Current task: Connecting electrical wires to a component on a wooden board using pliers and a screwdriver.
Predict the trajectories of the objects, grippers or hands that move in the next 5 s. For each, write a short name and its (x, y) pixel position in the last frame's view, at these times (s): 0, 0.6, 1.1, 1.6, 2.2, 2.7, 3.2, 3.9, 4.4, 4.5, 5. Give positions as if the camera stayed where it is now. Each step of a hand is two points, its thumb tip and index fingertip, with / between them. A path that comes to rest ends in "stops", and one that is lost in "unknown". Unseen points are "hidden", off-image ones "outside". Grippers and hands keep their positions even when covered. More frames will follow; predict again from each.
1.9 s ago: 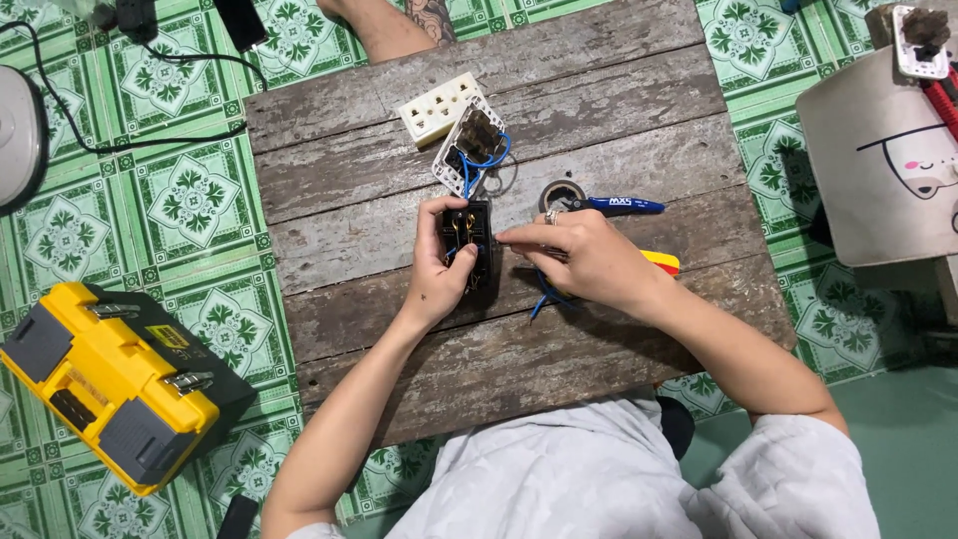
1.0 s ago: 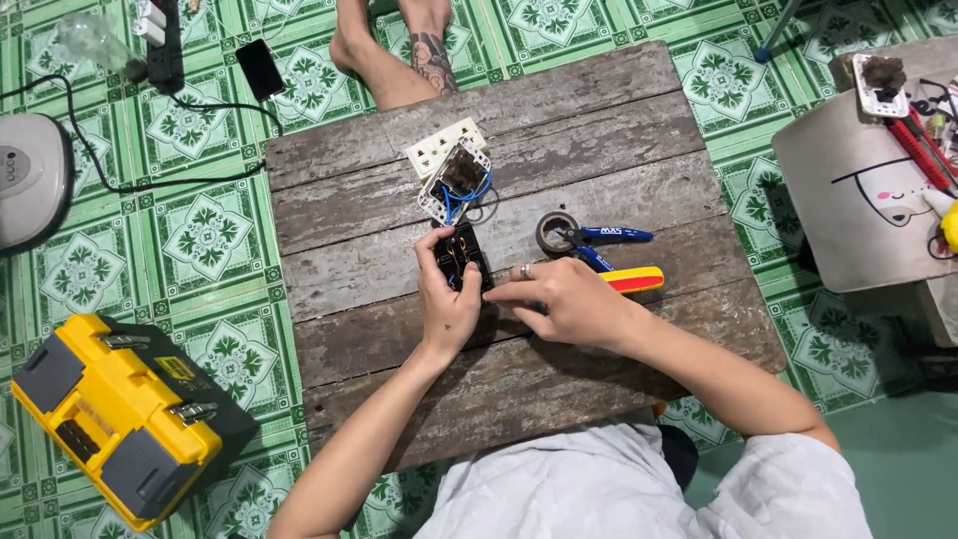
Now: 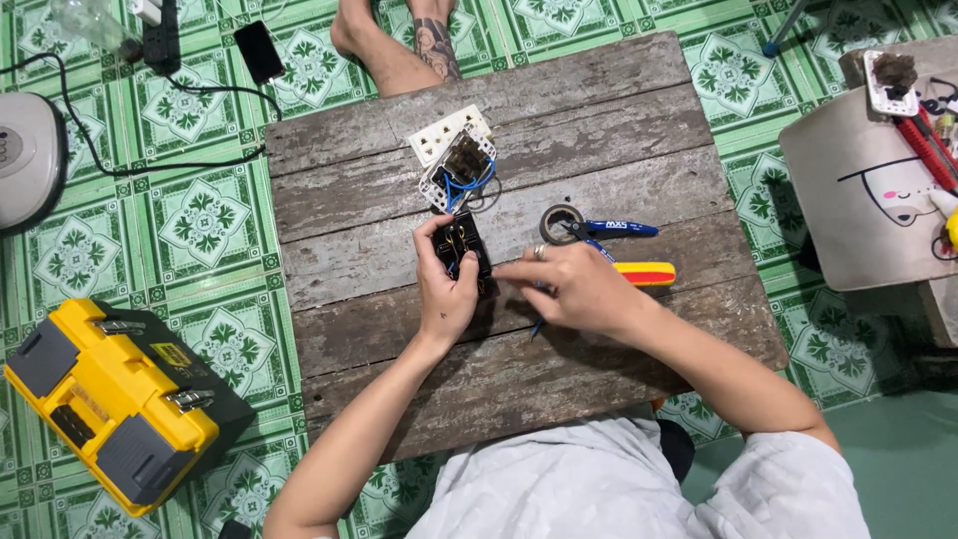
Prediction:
black socket base with brass contacts: (460, 247) (472, 250) (472, 249) (474, 251) (475, 250) (480, 253) (480, 254) (481, 259) (478, 256) (477, 257) (479, 265)
yellow and red screwdriver: (635, 274) (631, 265) (629, 262) (626, 251) (624, 236) (625, 229) (633, 235) (630, 219) (628, 240) (629, 241) (635, 250)
white switch plate with blue wires: (458, 166) (468, 167) (470, 165) (472, 166) (472, 167) (473, 171) (473, 170) (476, 170) (478, 171) (476, 173) (499, 172)
left hand: (473, 254)/(453, 219) (483, 260)/(468, 223) (483, 262)/(470, 223) (485, 263)/(474, 223) (483, 263)/(478, 225) (490, 264)/(482, 223) (493, 265)/(481, 225) (497, 274)/(483, 227) (489, 269)/(480, 223) (490, 265)/(483, 219) (487, 277)/(481, 217)
right hand: (523, 285)/(504, 280) (514, 262)/(503, 257) (509, 263)/(502, 255) (508, 264)/(502, 258) (510, 260)/(502, 258) (515, 252)/(514, 252) (524, 245)/(523, 257) (514, 252)/(518, 259) (516, 256)/(504, 264) stops

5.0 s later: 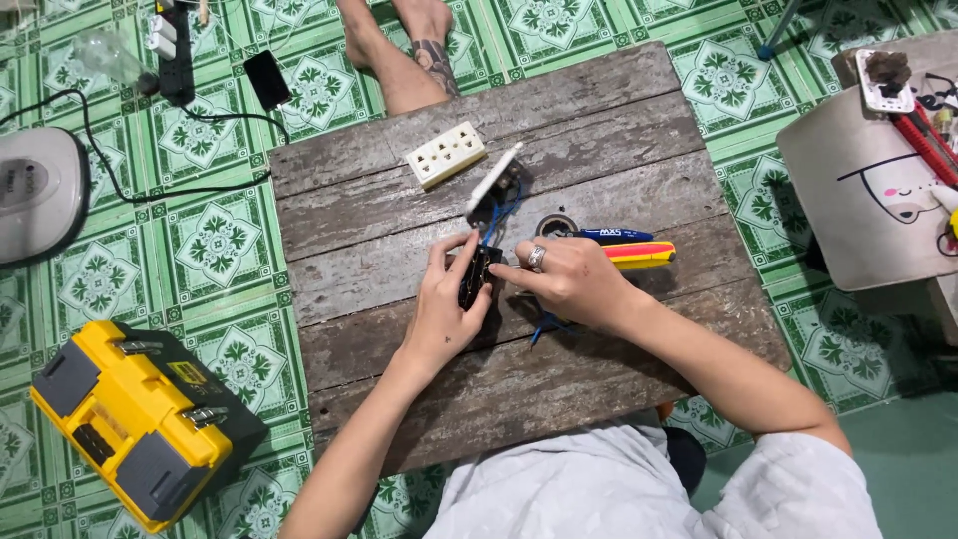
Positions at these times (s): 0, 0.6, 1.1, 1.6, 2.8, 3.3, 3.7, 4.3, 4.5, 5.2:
yellow and red screwdriver: (629, 255) (631, 256) (629, 274) (627, 275) (629, 269) (623, 267) (628, 262) (629, 267) (626, 275) (633, 285)
left hand: (487, 284)/(479, 227) (489, 291)/(488, 250) (494, 289)/(487, 251) (492, 286)/(485, 247) stops
right hand: (519, 263)/(501, 268) (521, 270)/(504, 276) (517, 281)/(506, 283) (518, 281)/(504, 281) (517, 271)/(517, 274) (514, 272)/(517, 272) (525, 265)/(524, 274) (527, 268)/(512, 271) stops

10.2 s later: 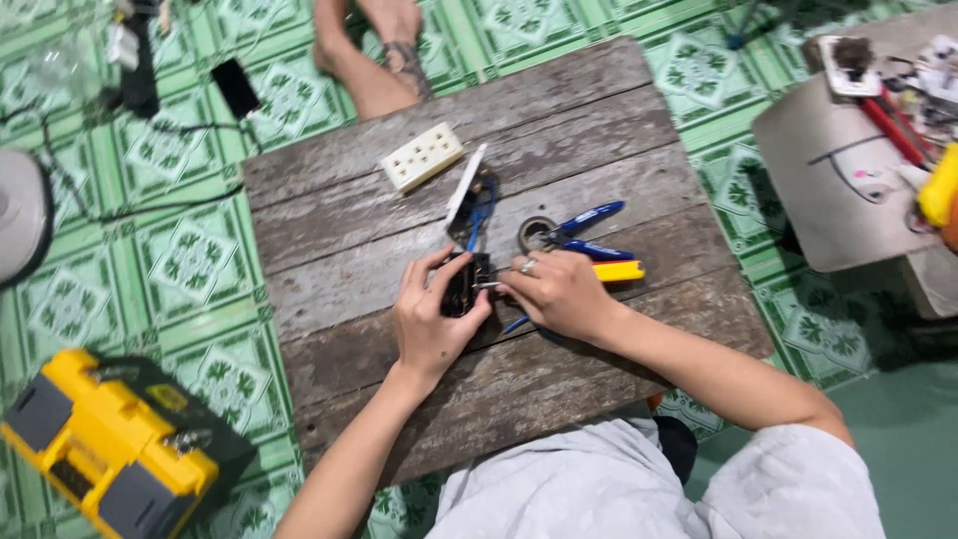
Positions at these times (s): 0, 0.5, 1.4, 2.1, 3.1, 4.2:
yellow and red screwdriver: (612, 271) (619, 272) (612, 270) (617, 287) (624, 297) (610, 292)
white switch plate with blue wires: (470, 193) (475, 194) (467, 192) (465, 192) (471, 194) (434, 179)
left hand: (481, 286)/(470, 254) (483, 289)/(473, 254) (483, 289)/(469, 254) (436, 262)/(427, 247) (450, 300)/(457, 296) (466, 281)/(466, 281)
right hand: (500, 280)/(509, 282) (502, 281)/(514, 283) (501, 280)/(508, 281) (506, 281)/(510, 279) (513, 290)/(514, 278) (507, 305)/(476, 250)

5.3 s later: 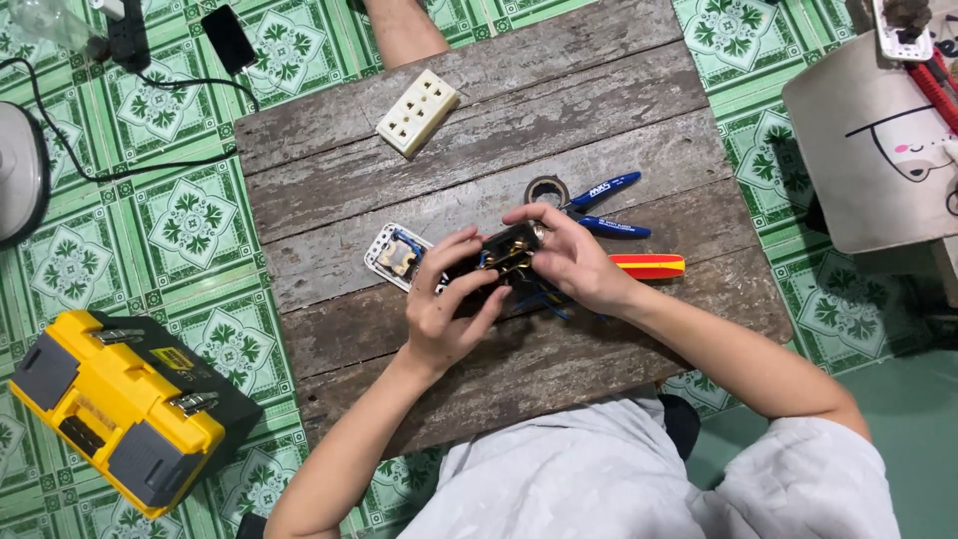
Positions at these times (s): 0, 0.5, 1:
black socket base with brass contacts: (497, 258) (481, 254) (471, 261)
left hand: (506, 277)/(499, 271) (493, 270)/(454, 211) (488, 273)/(467, 233)
right hand: (540, 260)/(513, 215) (517, 285)/(508, 210) (510, 278)/(511, 265)

